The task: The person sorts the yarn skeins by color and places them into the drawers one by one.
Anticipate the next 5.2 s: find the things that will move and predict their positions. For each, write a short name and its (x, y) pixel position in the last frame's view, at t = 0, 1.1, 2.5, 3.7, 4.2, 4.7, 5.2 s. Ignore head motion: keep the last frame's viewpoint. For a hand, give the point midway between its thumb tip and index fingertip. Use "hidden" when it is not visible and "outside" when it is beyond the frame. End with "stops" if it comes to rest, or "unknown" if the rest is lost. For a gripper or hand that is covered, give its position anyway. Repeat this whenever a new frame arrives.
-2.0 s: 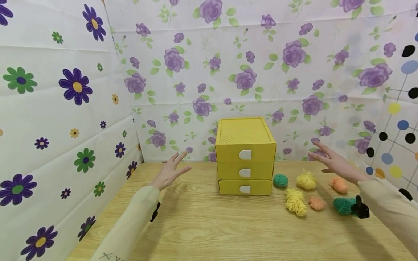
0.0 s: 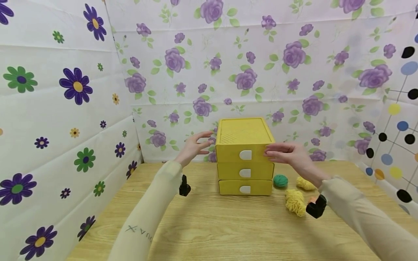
yellow drawer with white pull tab: (246, 153) (246, 153) (247, 155) (248, 162) stops
right hand: (264, 150) (249, 153) (250, 153) (252, 162) (253, 164) (253, 165) (256, 164)

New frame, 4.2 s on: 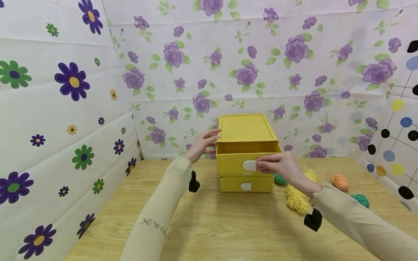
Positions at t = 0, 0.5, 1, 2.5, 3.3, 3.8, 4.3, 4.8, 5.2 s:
right hand: (254, 162) (255, 163) (258, 161) (292, 154) (281, 165) (280, 170) (279, 172) (275, 174) (276, 174)

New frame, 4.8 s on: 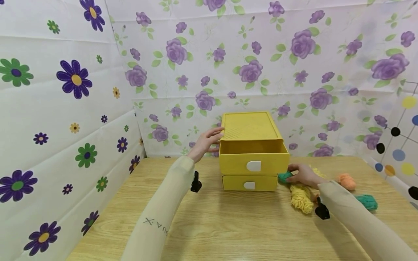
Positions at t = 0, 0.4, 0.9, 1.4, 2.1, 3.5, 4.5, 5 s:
small round green yarn ball: (285, 178) (285, 177) (286, 173) (294, 167) (299, 163) (294, 135) (249, 137) (237, 140)
right hand: (280, 173) (280, 173) (282, 170) (290, 164) (297, 160) (292, 132) (247, 136) (235, 139)

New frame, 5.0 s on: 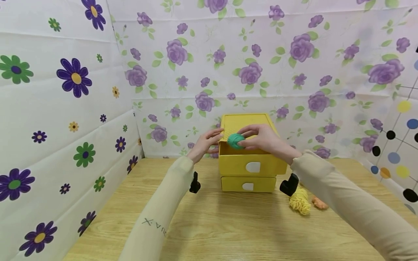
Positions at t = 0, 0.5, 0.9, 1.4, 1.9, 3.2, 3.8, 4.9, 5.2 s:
small round green yarn ball: (236, 141) (228, 153) stops
right hand: (235, 140) (232, 139) (235, 137) (253, 131) (281, 129) (334, 163) (350, 179) (351, 201) (354, 204)

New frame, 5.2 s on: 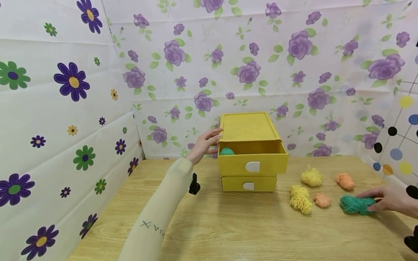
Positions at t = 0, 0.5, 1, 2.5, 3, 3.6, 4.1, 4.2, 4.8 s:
long green yarn skein: (357, 205) (352, 199) (340, 184) (309, 153) (300, 141) (277, 137) (262, 141) (261, 141) (264, 152)
right hand: (356, 202) (350, 195) (338, 180) (312, 149) (303, 137) (280, 133) (265, 137) stops

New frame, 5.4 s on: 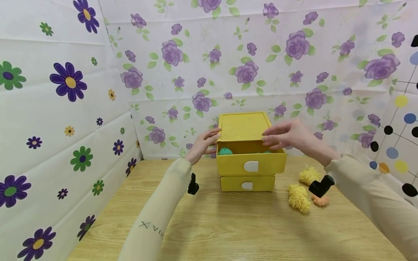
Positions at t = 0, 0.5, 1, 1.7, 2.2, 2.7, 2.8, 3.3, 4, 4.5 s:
yellow drawer with white pull tab: (251, 160) (251, 160) (251, 160) (251, 161) (250, 160) (249, 157) (249, 156) (248, 152) stops
right hand: (261, 137) (258, 150) (257, 160) (254, 164) (253, 162) (251, 158) (251, 156) (249, 152) (249, 150) (252, 156)

